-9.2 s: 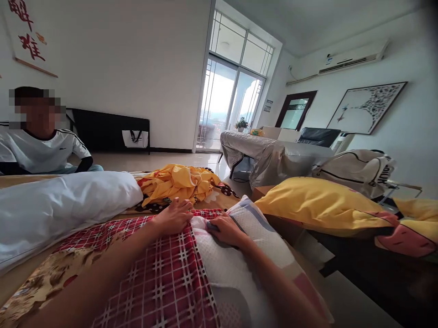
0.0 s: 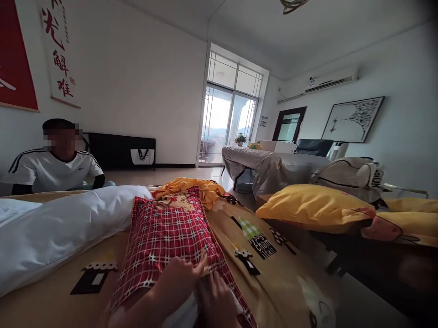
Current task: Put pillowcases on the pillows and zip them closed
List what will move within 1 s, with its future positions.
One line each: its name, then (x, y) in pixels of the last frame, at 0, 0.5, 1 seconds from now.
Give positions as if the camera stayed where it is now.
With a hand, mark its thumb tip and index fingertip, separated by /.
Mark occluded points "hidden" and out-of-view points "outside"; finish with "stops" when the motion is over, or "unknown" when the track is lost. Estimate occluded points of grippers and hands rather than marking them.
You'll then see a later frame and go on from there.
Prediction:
white pillow with grey and pink geometric pattern: (195, 305) (192, 303) (204, 295)
left hand: (190, 271)/(206, 258) (132, 278)/(144, 267) (126, 291)/(136, 292)

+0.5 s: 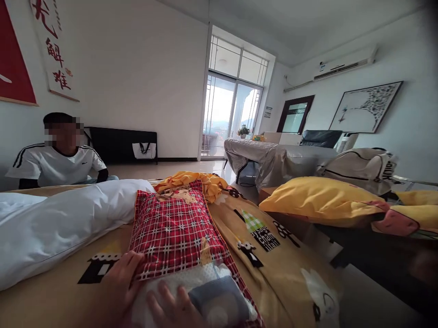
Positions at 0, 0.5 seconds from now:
white pillow with grey and pink geometric pattern: (195, 296) (206, 290)
left hand: (135, 272)/(146, 261) (128, 285)/(139, 286)

